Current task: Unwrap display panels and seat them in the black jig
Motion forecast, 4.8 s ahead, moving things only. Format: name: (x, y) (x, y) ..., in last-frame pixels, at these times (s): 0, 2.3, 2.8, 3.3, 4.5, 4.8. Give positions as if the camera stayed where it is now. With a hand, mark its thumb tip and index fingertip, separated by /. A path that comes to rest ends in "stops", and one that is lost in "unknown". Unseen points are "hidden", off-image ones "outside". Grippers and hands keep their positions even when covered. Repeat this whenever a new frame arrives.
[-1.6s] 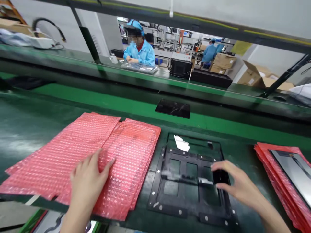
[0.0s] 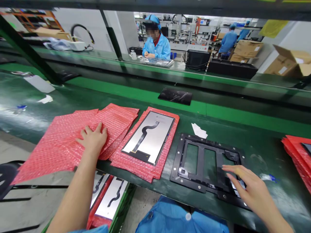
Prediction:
display panel with flex cable: (149, 137) hidden (247, 139) (220, 167) (216, 165) (217, 165)
right hand: (230, 176)/(223, 173) (251, 179)/(244, 165) (283, 163)/(281, 151) (245, 160)/(245, 158) (238, 154)/(241, 155) (238, 155)/(240, 157)

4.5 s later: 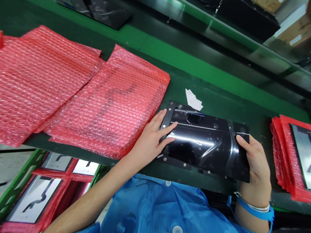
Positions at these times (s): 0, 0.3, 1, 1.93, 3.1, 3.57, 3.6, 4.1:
display panel with flex cable: (204, 142) (204, 141) (202, 138) (230, 144) (241, 133) (262, 116) (260, 116) hidden
left hand: (173, 138)/(177, 124) (173, 138)/(177, 124) (227, 180)/(230, 163) (228, 125)/(227, 116) (177, 93)/(177, 109) (209, 122)/(206, 123) (207, 122)/(205, 122) (193, 105)/(189, 97)
right hand: (235, 135)/(234, 135) (234, 135)/(231, 136) (225, 124)/(236, 130) (244, 121)/(237, 130) unknown

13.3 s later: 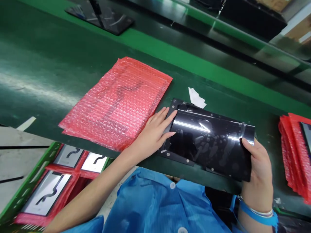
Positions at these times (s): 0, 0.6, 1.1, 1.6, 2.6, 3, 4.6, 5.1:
display panel with flex cable: (210, 144) (205, 139) (202, 140) (198, 147) (222, 135) (229, 134) hidden (202, 124)
left hand: (175, 132)/(176, 112) (175, 135)/(181, 122) (176, 139)/(181, 123) (174, 139)/(179, 123) (219, 135)/(220, 125) (221, 125)/(221, 110) (168, 84)/(166, 112) (209, 111)/(205, 117)

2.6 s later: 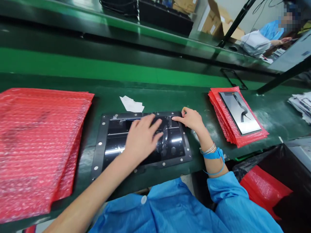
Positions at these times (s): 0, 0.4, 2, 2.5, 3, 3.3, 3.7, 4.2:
display panel with flex cable: (145, 141) (138, 141) (30, 175) hidden hidden (48, 12) (52, 53) (52, 53)
thin black plastic bezel frame: (234, 79) (234, 79) (234, 79) (234, 79) (234, 79) (234, 79) (234, 79) (193, 62)
left hand: (162, 135)/(162, 125) (157, 127)/(153, 113) (40, 121)/(72, 147) (117, 126)/(126, 130) (82, 114)/(94, 108) (87, 110)/(101, 107) (104, 111)/(115, 113) (103, 107)/(110, 111)
right hand: (172, 117)/(183, 118) (173, 115)/(175, 119) unknown

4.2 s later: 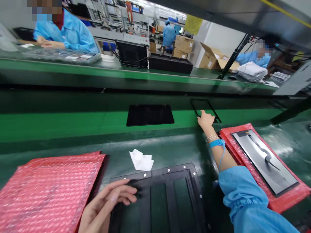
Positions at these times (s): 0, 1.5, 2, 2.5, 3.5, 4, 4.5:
thin black plastic bezel frame: (205, 111) outside outside stops
red bubble wrap bag: (49, 197) outside hidden hidden hidden hidden hidden
left hand: (121, 189)/(126, 181) outside unknown
right hand: (199, 118)/(201, 112) outside (196, 232)/(184, 221) (198, 226)/(187, 216) outside (192, 215)/(193, 220) outside/(206, 221)

